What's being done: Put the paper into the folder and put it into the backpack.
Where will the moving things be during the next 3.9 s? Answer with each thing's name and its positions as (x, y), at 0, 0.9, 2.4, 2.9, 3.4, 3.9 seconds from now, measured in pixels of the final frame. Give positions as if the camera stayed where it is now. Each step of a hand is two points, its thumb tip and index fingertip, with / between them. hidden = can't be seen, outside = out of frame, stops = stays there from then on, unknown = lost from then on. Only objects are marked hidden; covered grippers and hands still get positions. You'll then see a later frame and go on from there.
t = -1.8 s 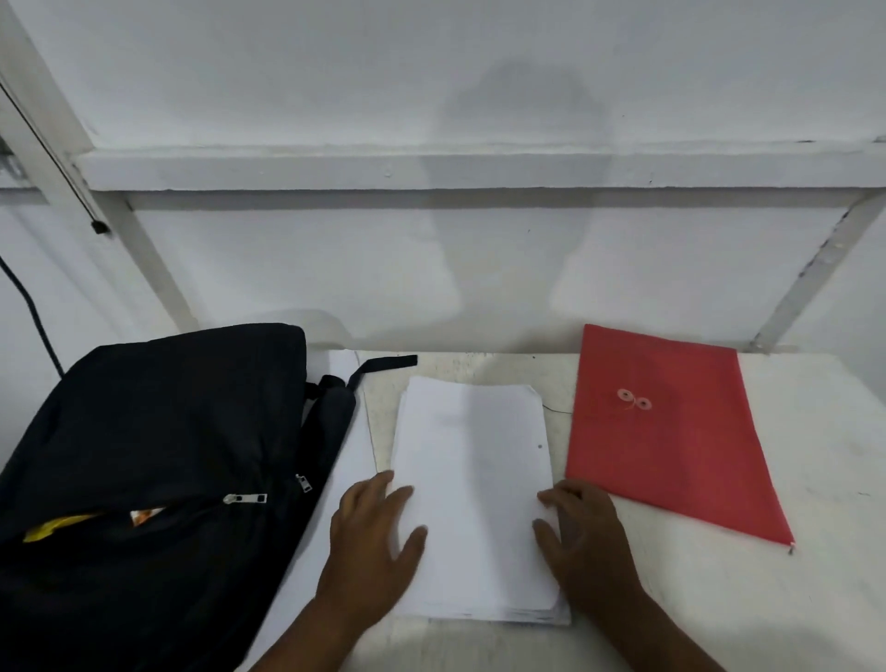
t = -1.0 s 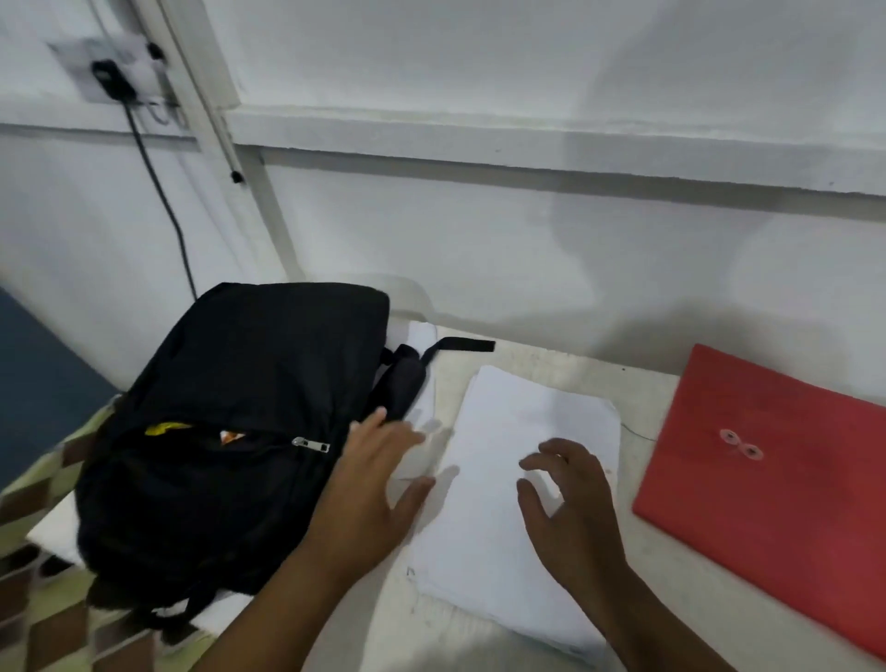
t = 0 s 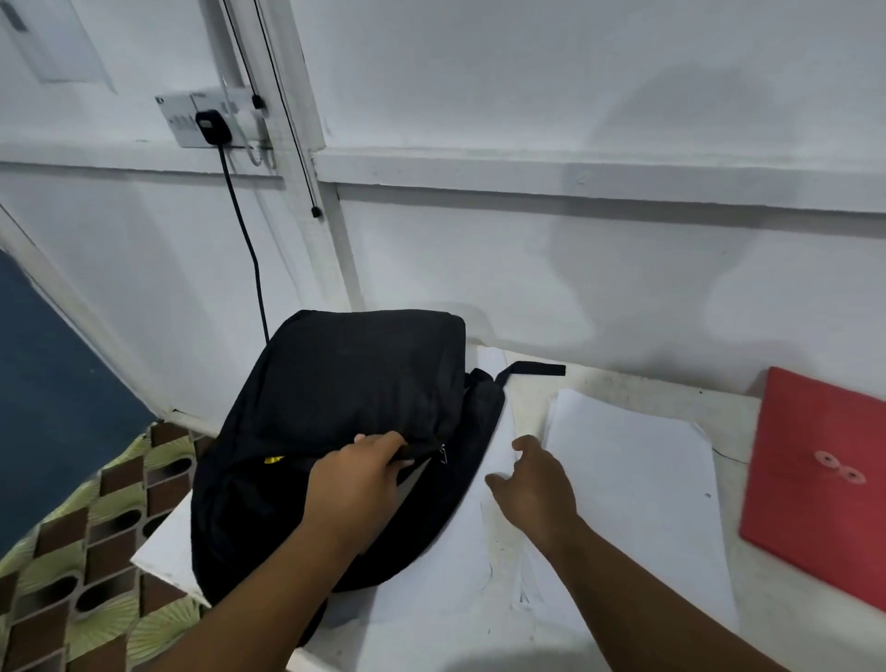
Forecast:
black backpack: (339, 436) (325, 440) (326, 439) (320, 431) (342, 428) (342, 428)
white paper sheet: (464, 520) (469, 497) (478, 463) (568, 490) (621, 528) (615, 518)
left hand: (398, 462)/(395, 465) (471, 456)/(428, 401) (420, 419)/(414, 423) (434, 431)/(432, 440) (564, 551)/(547, 513) (542, 539)/(539, 505)
right hand: (492, 474)/(516, 441) (494, 452)/(508, 418) (522, 429)/(518, 418) (655, 511)/(643, 489) (753, 617)/(736, 596) (681, 593)/(713, 556)

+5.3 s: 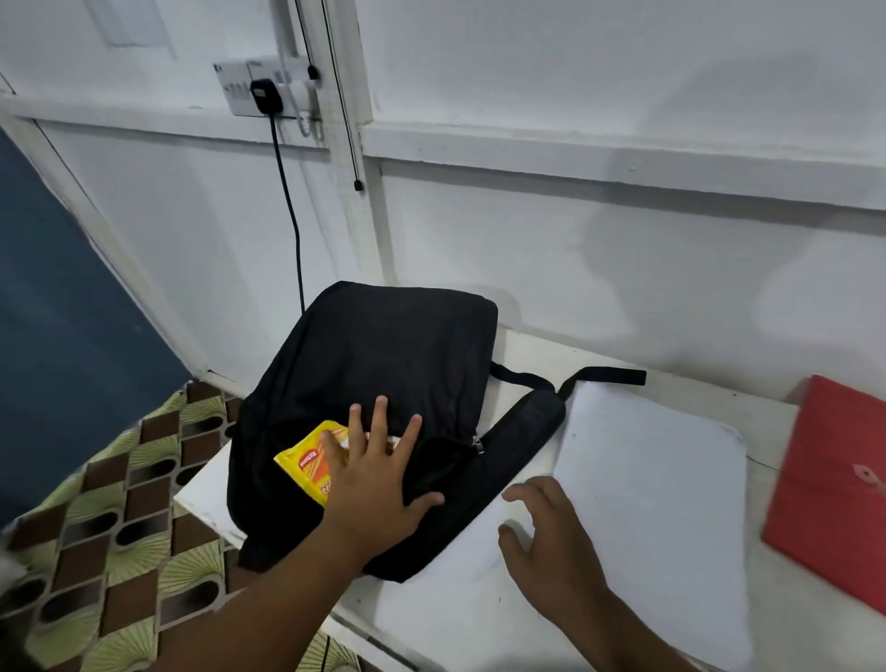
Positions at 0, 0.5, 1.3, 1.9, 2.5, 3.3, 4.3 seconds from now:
black backpack: (374, 409) (364, 400) (351, 405) (387, 405) stops
white paper sheet: (478, 533) (478, 533) (519, 476) (612, 496) (681, 547) (657, 511) (673, 511)
left hand: (440, 486)/(412, 420) (401, 439)/(416, 409) (419, 419)/(432, 413) (530, 525)/(534, 513) (630, 548)/(642, 531) (587, 506)/(582, 476) (590, 491)/(587, 470)
right hand: (507, 527)/(502, 499) (468, 592)/(468, 540) (643, 501)/(629, 485) (729, 550)/(730, 530) (732, 591)/(754, 555) (705, 546)/(743, 513) (730, 529)/(746, 480)

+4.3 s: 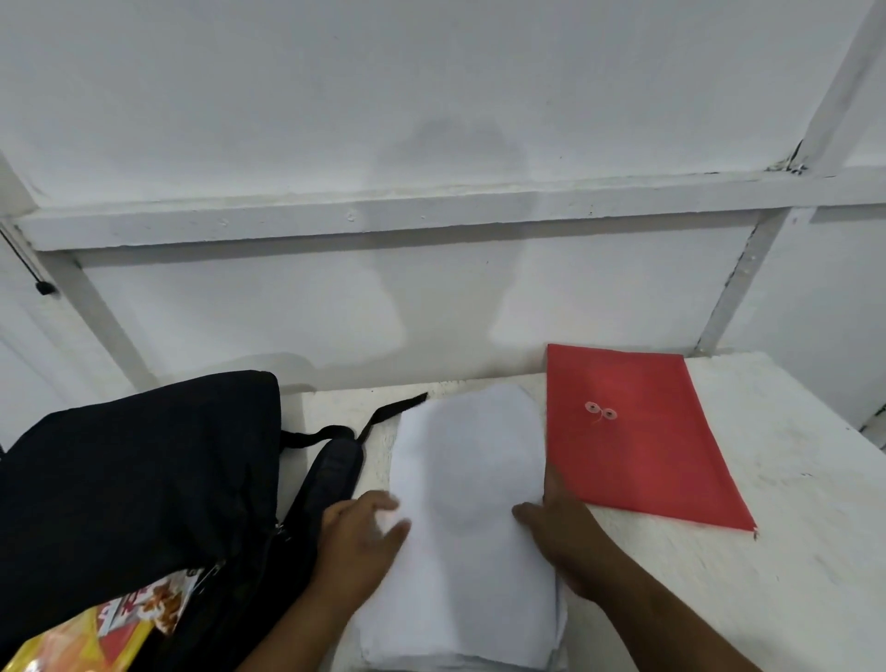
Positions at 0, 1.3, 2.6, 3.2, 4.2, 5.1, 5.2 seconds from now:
stack of white paper: (464, 524) (473, 428) (784, 472) (763, 467) (785, 416) (740, 496) (727, 499)
white paper sheet: (464, 520) (472, 428) hidden hidden hidden hidden hidden
red string-tie folder: (637, 432) (637, 432) (613, 447) (562, 463) (570, 484) (550, 477) (546, 476)
left hand: (411, 528)/(401, 510) (415, 476)/(397, 443) (629, 480)/(640, 461) (610, 475)/(593, 472) (700, 521)/(630, 477) (636, 490)/(610, 468) (636, 487)/(613, 462)
right hand: (515, 506)/(514, 458) (532, 479)/(538, 469) (874, 500)/(875, 472) (846, 485)/(854, 455) (857, 455)/(865, 429) (826, 499)/(820, 470) (807, 499)/(807, 469)

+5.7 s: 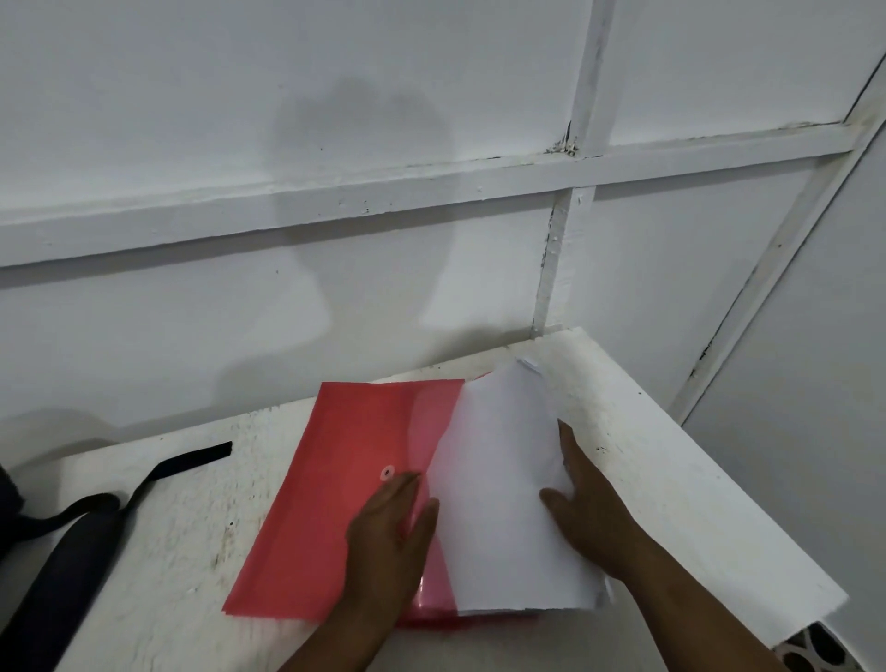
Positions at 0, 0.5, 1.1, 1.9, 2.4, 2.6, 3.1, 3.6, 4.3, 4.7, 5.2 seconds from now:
stack of white paper: (496, 496) (447, 495) (396, 501) (381, 494) (378, 493) (378, 493) (385, 490) (389, 490) (378, 491) (375, 491) (370, 488)
left hand: (435, 501)/(420, 470) (451, 506)/(433, 475) (283, 542)/(258, 494) (282, 544)/(267, 499) (281, 544)/(267, 499) (281, 544)/(267, 499) (280, 542)/(265, 499) (280, 541)/(266, 498) (279, 542)/(262, 497) stops
right hand: (546, 487)/(563, 420) (484, 490)/(500, 415) (448, 488)/(462, 436) (449, 473)/(449, 451) (441, 463)/(447, 434) (449, 464)/(444, 439) (457, 463)/(450, 452) (454, 474)/(442, 449) (422, 526)/(418, 460) (417, 518)/(411, 455) (411, 479)/(432, 440)

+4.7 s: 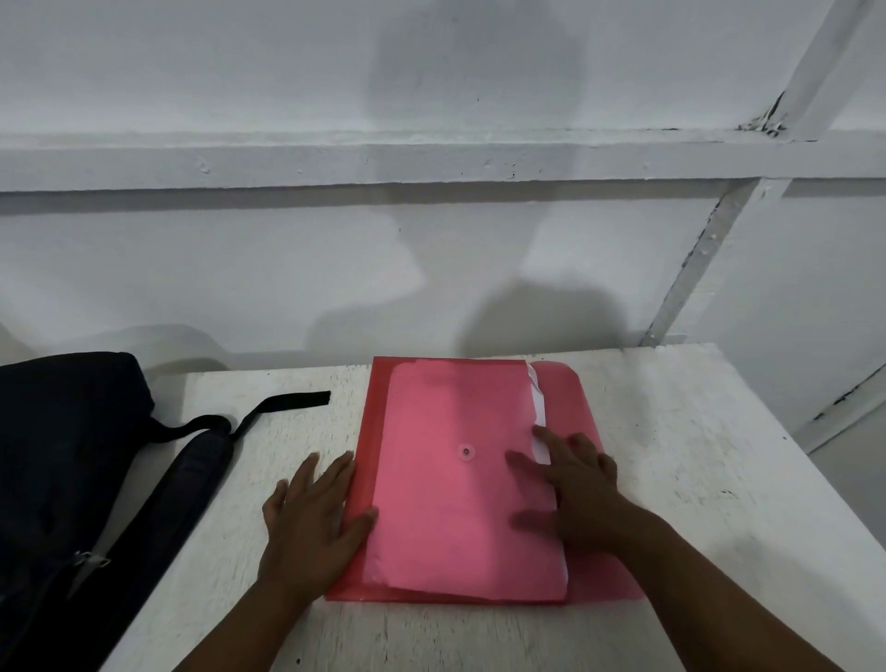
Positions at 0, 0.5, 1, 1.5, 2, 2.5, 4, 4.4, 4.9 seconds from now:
stack of white paper: (467, 477) (464, 473) (453, 474) (454, 475) (455, 475) (451, 493) (384, 616) stops
red string-tie folder: (457, 478) (457, 476) (453, 476) (457, 478) (458, 477) (456, 496) (414, 577) stops
left hand: (371, 506)/(354, 452) (371, 505)/(354, 452) (370, 504)/(353, 451) (372, 506)/(354, 452) (373, 507)/(356, 455) (375, 512)/(358, 521) (386, 557)/(390, 494) stops
right hand: (510, 518)/(508, 448) (510, 477)/(534, 438) (514, 463)/(512, 455) (519, 478)/(525, 451) (504, 475)/(533, 460) (558, 458)/(584, 410) (439, 497)/(424, 482) (447, 501)/(448, 508) (447, 548)/(442, 544)

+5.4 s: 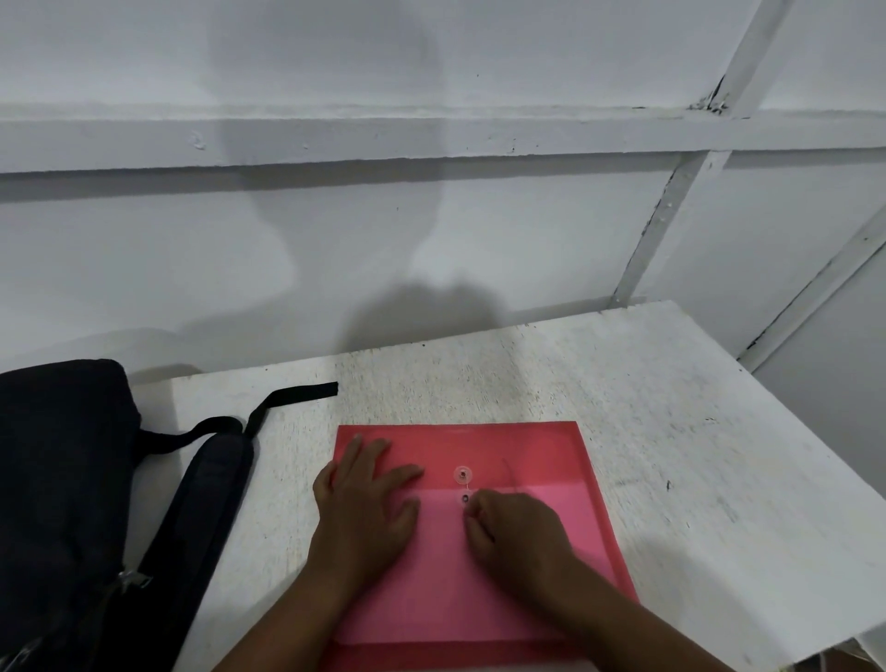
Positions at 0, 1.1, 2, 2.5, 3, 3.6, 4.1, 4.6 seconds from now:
right hand: (467, 504)/(466, 507) (457, 459)/(466, 453) (488, 499)/(500, 512) (485, 535)/(499, 547) (500, 522)/(487, 522) (468, 520)/(466, 520) (461, 471)/(452, 468) (454, 459)/(449, 461)

